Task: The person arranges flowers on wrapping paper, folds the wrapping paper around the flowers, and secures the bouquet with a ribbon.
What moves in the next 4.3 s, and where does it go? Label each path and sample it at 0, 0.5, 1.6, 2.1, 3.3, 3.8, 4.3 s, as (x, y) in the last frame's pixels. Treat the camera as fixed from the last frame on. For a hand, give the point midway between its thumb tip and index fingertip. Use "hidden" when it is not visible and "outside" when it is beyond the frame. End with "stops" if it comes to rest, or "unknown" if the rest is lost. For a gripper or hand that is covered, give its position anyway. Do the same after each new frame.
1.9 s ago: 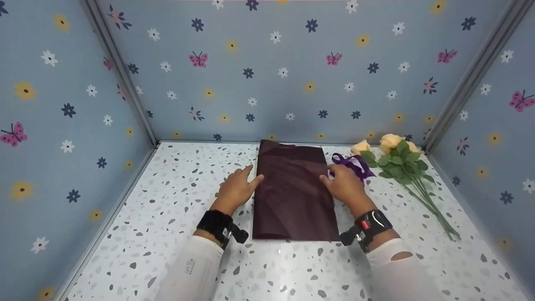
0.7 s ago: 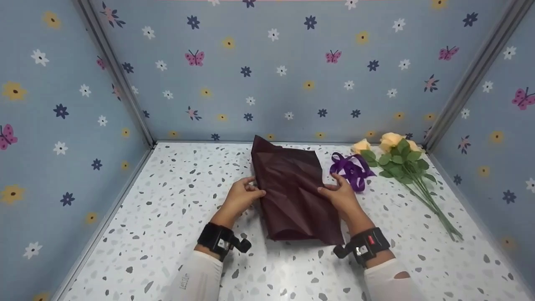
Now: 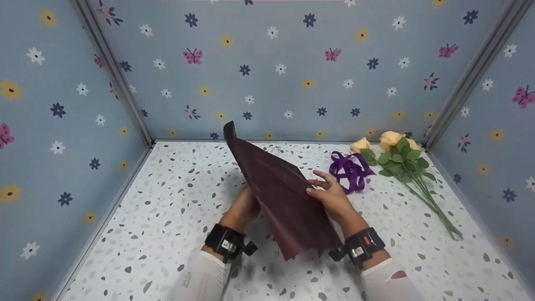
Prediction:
dark maroon wrapping paper: (284, 196) (279, 198) (281, 212) (251, 195) (281, 207) (285, 204) (286, 206)
left hand: (259, 174) (247, 165) (241, 200) (225, 205) (260, 205) (265, 203) (265, 206)
right hand: (304, 177) (312, 174) (327, 181) (320, 181) (320, 194) (323, 201) (325, 203)

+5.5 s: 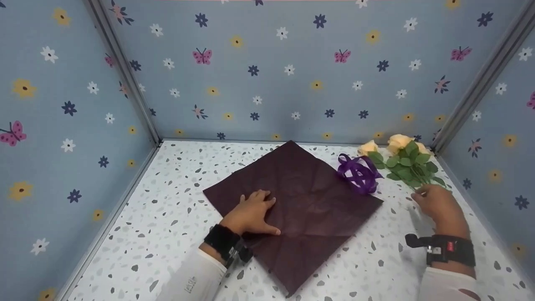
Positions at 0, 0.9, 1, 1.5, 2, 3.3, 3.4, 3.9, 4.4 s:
peach rose with leafy stem: (430, 177) (430, 178) (430, 178) (437, 173) (456, 167) (286, 176) (284, 178) (281, 180) (280, 178)
right hand: (408, 191) (439, 205) (438, 205) (445, 198) (452, 192) (290, 198) (289, 199) (289, 204) (285, 203)

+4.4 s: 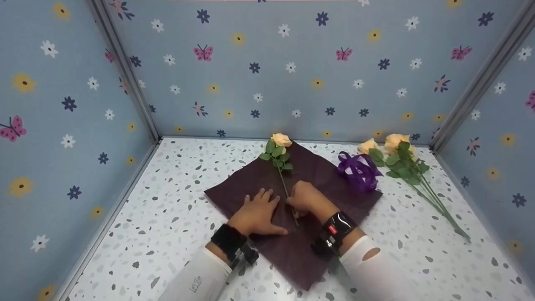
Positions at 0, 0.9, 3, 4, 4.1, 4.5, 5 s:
peach rose with leafy stem: (421, 176) (421, 176) hidden (353, 147) (337, 150) (307, 167) (300, 173)
right hand: (286, 200) (342, 178) unknown

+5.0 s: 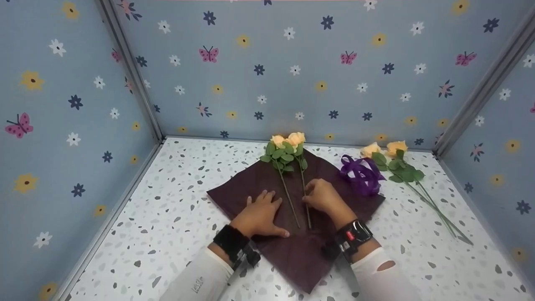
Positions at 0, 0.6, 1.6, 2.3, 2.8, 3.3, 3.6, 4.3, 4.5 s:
peach rose with leafy stem: (419, 183) (419, 183) (419, 183) (419, 183) (421, 169) (423, 157) (425, 149) (322, 160) (314, 169)
right hand: (299, 192) (309, 190) (416, 192) unknown

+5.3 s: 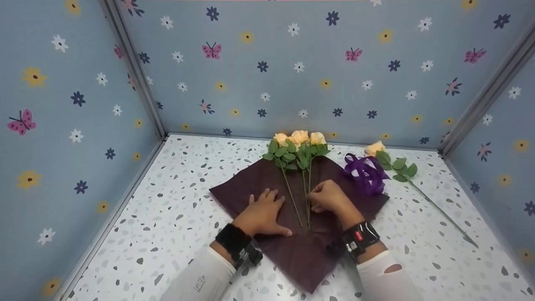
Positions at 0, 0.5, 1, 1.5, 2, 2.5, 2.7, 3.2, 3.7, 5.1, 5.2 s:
peach rose with leafy stem: (415, 186) (415, 186) (415, 186) (415, 186) (412, 185) (425, 161) (427, 143) (345, 142) (304, 169) (298, 173) (298, 173)
right hand: (304, 194) (338, 183) (399, 185) (438, 207) (435, 212) (441, 196) (429, 181) (343, 176) (304, 184) (343, 202) (344, 203)

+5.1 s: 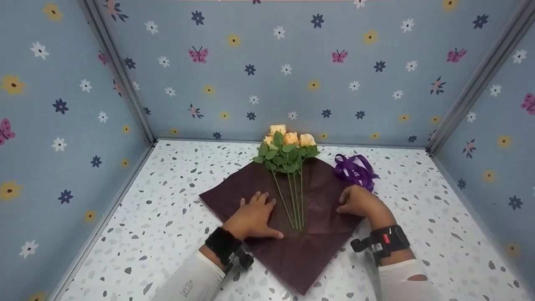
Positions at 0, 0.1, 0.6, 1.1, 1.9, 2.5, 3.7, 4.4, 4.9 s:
left hand: (274, 212) (274, 212) (266, 222) (261, 237) (255, 226) (261, 202) (247, 221) (245, 222) (238, 223)
right hand: (333, 203) (334, 204) (334, 204) (334, 204) (328, 202) (329, 219) (325, 221) (291, 209) (259, 218)

